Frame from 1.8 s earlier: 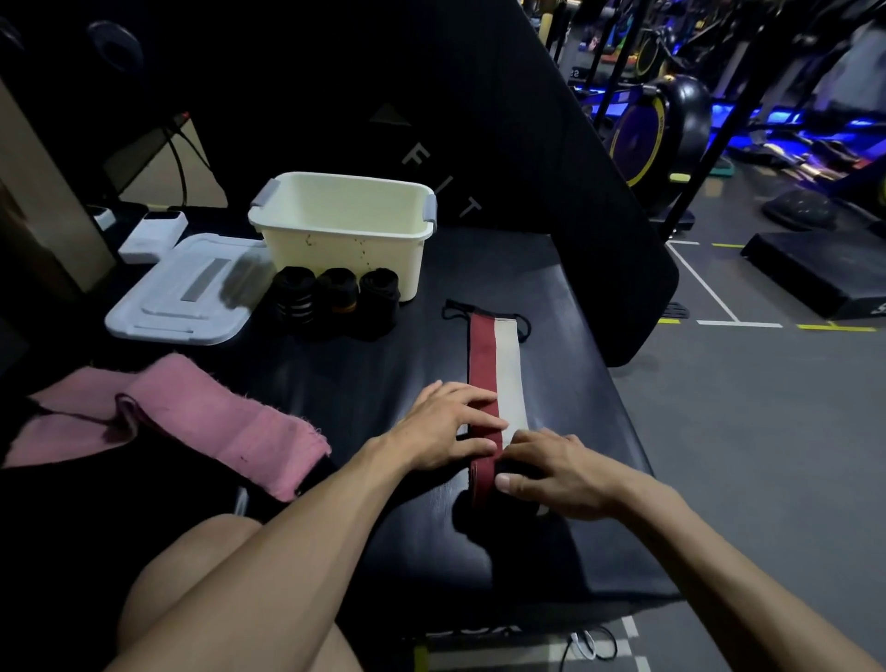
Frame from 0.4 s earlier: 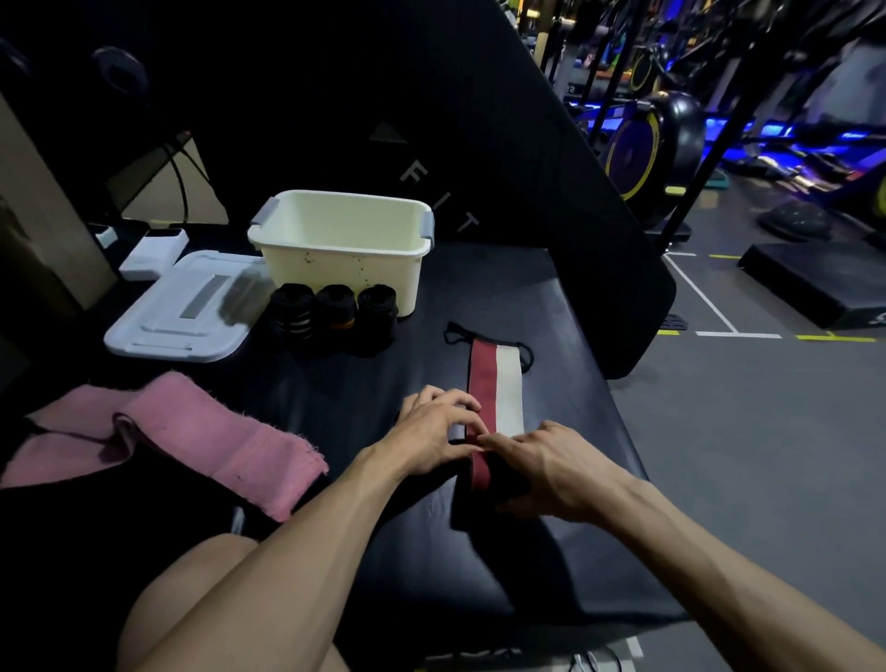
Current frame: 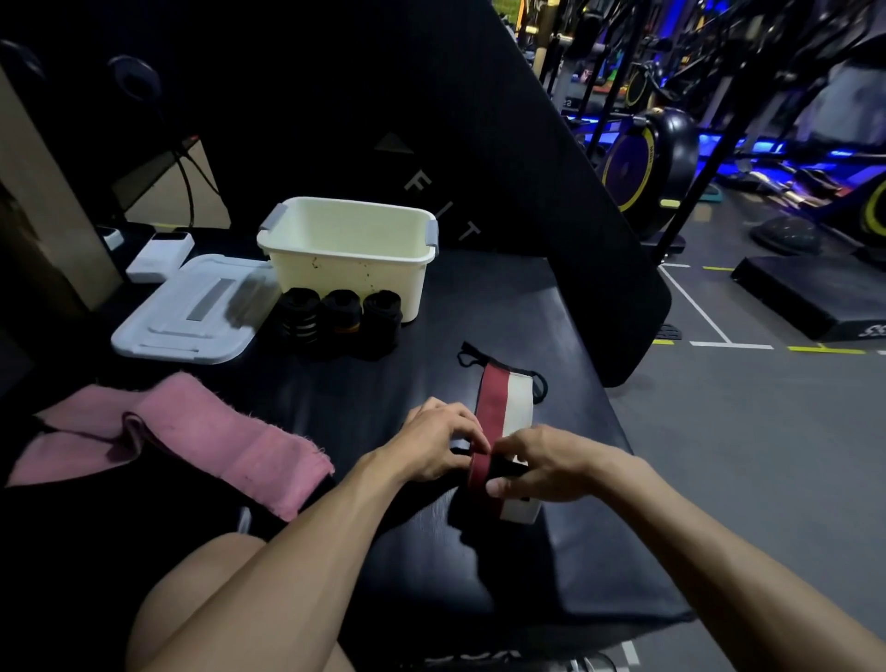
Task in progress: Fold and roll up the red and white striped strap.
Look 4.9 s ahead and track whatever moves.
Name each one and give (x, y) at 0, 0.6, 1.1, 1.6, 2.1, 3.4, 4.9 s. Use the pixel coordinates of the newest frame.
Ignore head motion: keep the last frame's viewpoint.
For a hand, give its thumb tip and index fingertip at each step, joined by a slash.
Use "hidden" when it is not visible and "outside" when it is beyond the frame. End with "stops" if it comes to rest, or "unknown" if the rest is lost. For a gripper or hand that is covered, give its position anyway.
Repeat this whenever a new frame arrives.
red and white striped strap: (504, 436) (508, 438) (510, 436) (509, 436) (518, 446) (515, 419) outside
left hand: (482, 464)/(488, 450) (476, 446)/(481, 440) (493, 443)/(483, 444) (509, 441)/(491, 442) (485, 433)/(494, 449) (500, 433)/(499, 425) outside
right hand: (485, 487)/(495, 476) (491, 443)/(492, 429) (492, 432)/(508, 427) (507, 509)/(511, 457) (500, 486)/(528, 445) (521, 451)/(528, 394) outside

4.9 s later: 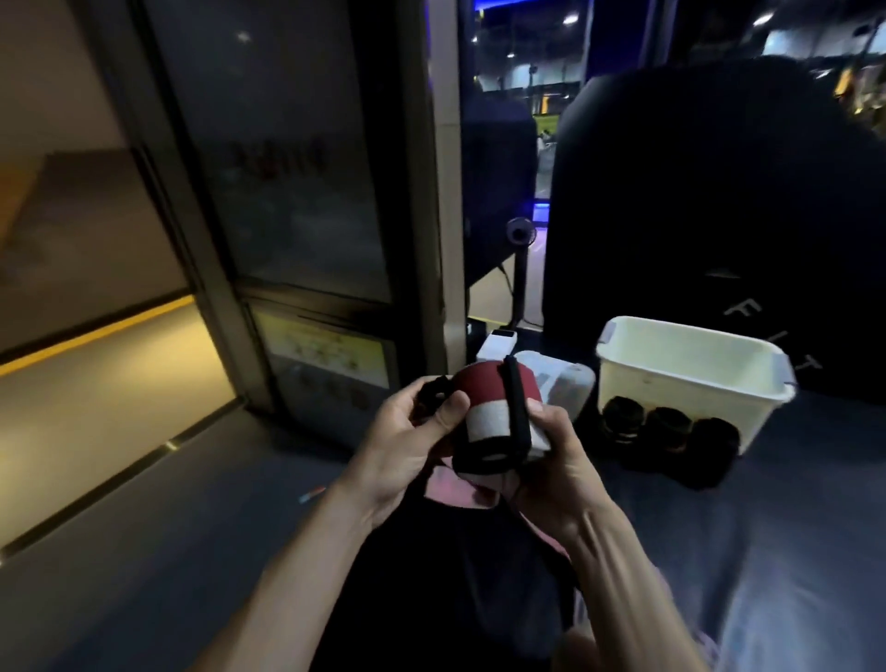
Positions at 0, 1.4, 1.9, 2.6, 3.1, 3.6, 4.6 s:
red and white striped strap: (494, 413) (463, 445) (453, 453) (476, 457) (485, 458) (487, 464) (475, 469)
left hand: (473, 398)/(470, 390) (385, 412)/(393, 416) (411, 461)/(415, 453) (437, 451)/(439, 463) (447, 442)/(448, 450) (448, 444)/(456, 448) (431, 445)/(445, 427)
right hand: (514, 408)/(467, 406) (459, 456)/(470, 428) (470, 441)/(449, 434) (495, 429)/(460, 455) (503, 430)/(471, 457) (504, 436)/(477, 474) (493, 439)/(470, 450)

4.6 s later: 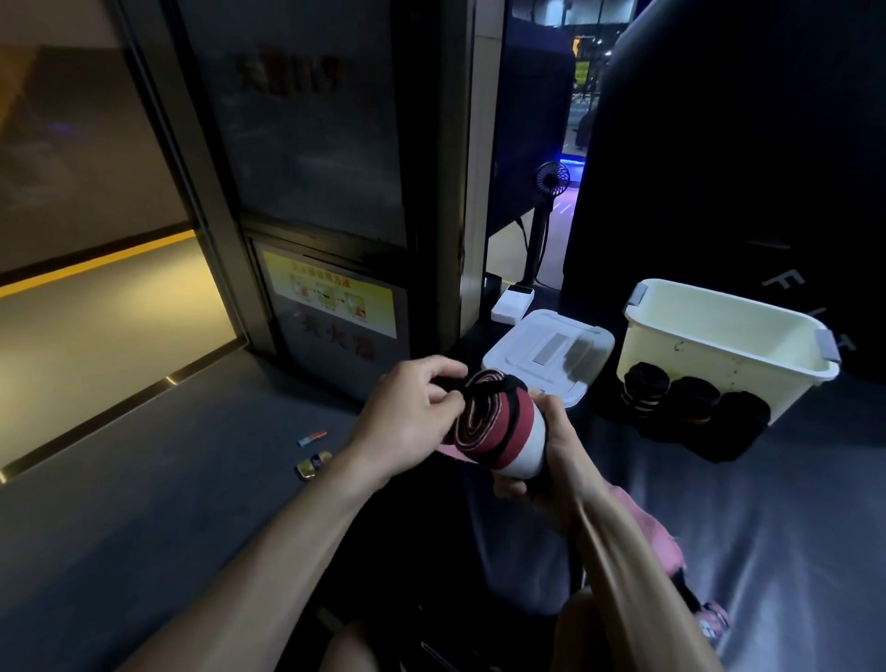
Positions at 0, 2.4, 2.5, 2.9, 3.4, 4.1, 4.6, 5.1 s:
red and white striped strap: (500, 424) (472, 472) (471, 461) (479, 454) (479, 436) (437, 442) (418, 434) (415, 470)
left hand: (454, 396)/(470, 378) (460, 407)/(459, 417) (461, 401)/(462, 411) (449, 402)/(452, 416) (442, 374)/(457, 401) (432, 401)/(442, 394) (401, 392)/(428, 404) (424, 420)/(437, 431)

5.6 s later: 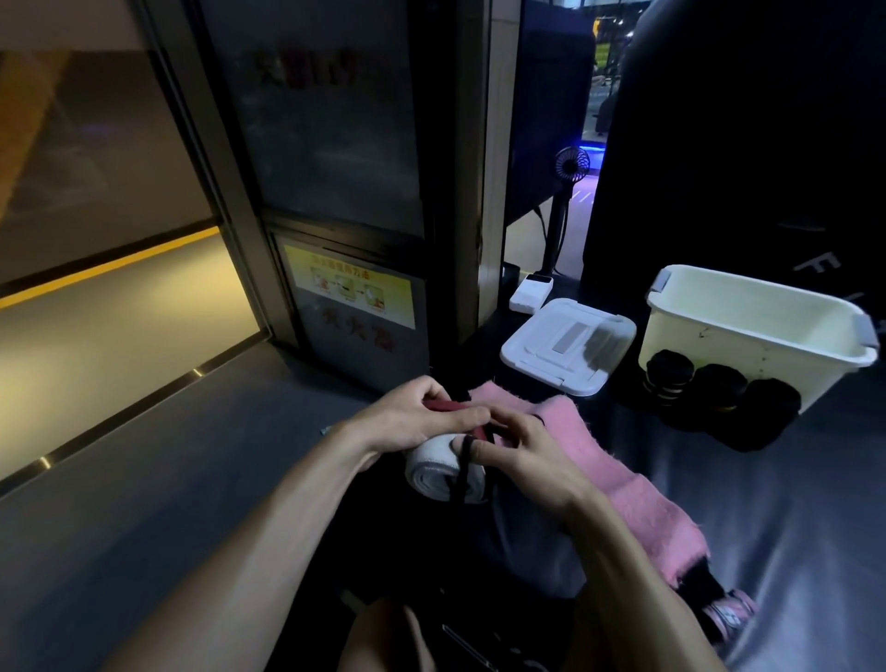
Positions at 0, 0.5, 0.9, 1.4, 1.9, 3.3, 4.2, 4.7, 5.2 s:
red and white striped strap: (447, 460) (478, 418) (485, 421) (467, 438) (472, 434) (506, 389) (505, 391) (512, 406) (507, 403)
left hand: (489, 412)/(454, 410) (487, 442)/(463, 411) (472, 432)/(462, 422) (434, 392)/(424, 399) (433, 411)/(424, 409) (465, 385)/(480, 412) (469, 376)/(474, 413) (483, 386)/(473, 382) (491, 389)/(484, 383)
right hand: (455, 441)/(448, 406) (488, 405)/(495, 399) (489, 411)/(486, 414) (469, 412)/(466, 407) (460, 435)/(465, 406) (481, 413)/(512, 370) (495, 400)/(508, 379) (494, 395)/(502, 392) (512, 385)/(498, 393)

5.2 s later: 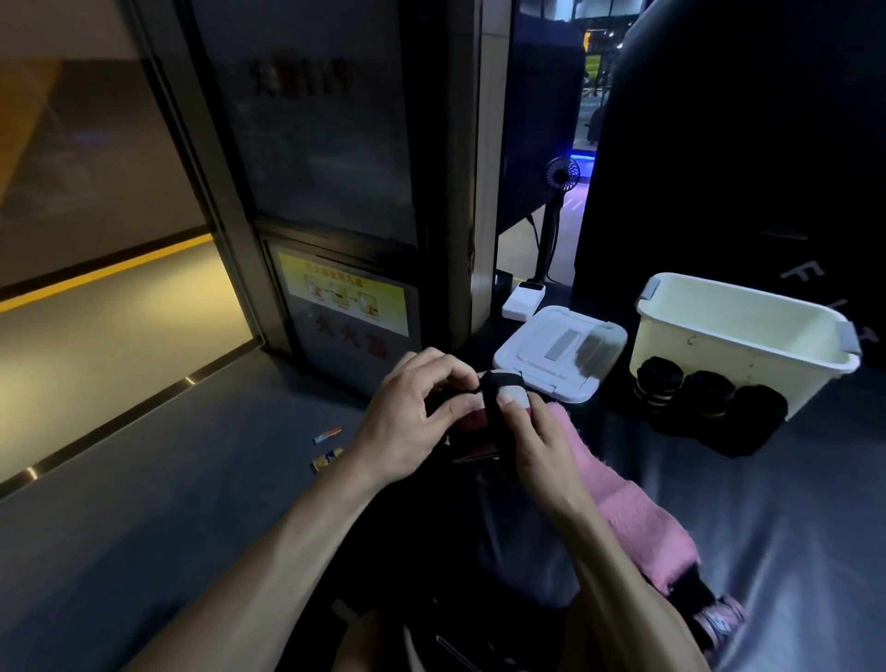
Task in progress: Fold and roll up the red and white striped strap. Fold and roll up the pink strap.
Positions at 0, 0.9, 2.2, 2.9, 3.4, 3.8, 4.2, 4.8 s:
red and white striped strap: (498, 410) (506, 402) (640, 398) stops
pink strap: (619, 499) (619, 499) (619, 499) (629, 479) (824, 509) outside outside outside
left hand: (481, 397)/(475, 391) (496, 377)/(475, 380) (528, 445)/(533, 427) (550, 473)/(536, 438) (551, 484)/(553, 458) (601, 458)/(599, 458) outside outside
right hand: (503, 392)/(489, 400) (532, 381)/(504, 394) (635, 422)/(671, 420) (646, 508)/(660, 520) outside/(882, 512) outside outside outside

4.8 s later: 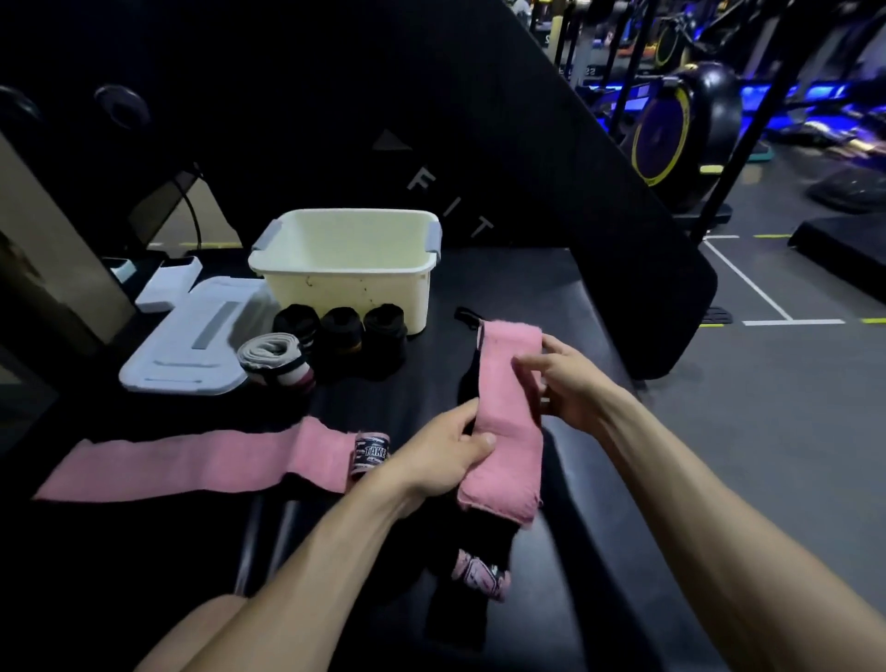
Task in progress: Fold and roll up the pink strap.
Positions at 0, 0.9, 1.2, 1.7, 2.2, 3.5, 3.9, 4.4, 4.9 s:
pink strap: (508, 423) (479, 402) (481, 447) stops
pink strap: (221, 463) (221, 463) (221, 463) (221, 463) (214, 461) (396, 439) (477, 398) (532, 397) (509, 423)
left hand: (489, 440)/(510, 418) (486, 457)/(469, 452) (479, 458)/(474, 492) (449, 448)/(430, 469) (244, 490)/(244, 528) (371, 391)/(355, 403) (442, 434)/(441, 396) (502, 408)/(499, 417) (478, 423)/(480, 423)
right hand: (517, 368)/(510, 345) (499, 338)/(509, 320) (467, 389)/(476, 369) (459, 436)/(459, 422) (344, 465)/(356, 443) (416, 354)/(408, 338) (489, 321)/(495, 288) (545, 313)/(549, 267) (521, 350)/(514, 309)

